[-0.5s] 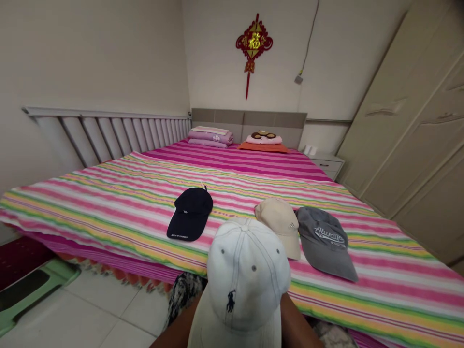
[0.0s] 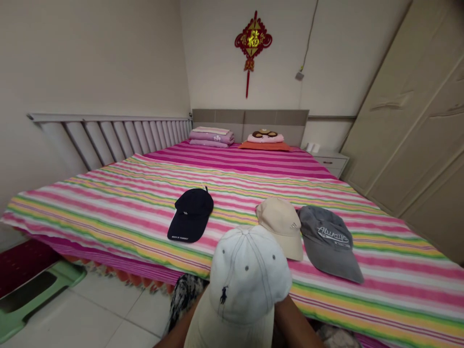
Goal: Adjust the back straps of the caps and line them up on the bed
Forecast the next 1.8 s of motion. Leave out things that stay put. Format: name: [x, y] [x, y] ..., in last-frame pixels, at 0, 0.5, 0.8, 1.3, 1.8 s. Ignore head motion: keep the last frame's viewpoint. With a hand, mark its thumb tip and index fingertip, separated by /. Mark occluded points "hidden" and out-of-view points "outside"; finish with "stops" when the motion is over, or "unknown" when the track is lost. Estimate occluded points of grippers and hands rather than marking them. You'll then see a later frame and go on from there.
white baseball cap with dark logo: [243, 285] [229, 269] [234, 218] [235, 213] [237, 218]
left hand: [231, 287]/[241, 284] [202, 274]/[212, 252] [217, 224]/[220, 214] [222, 220]/[221, 212] [224, 221]/[223, 215]

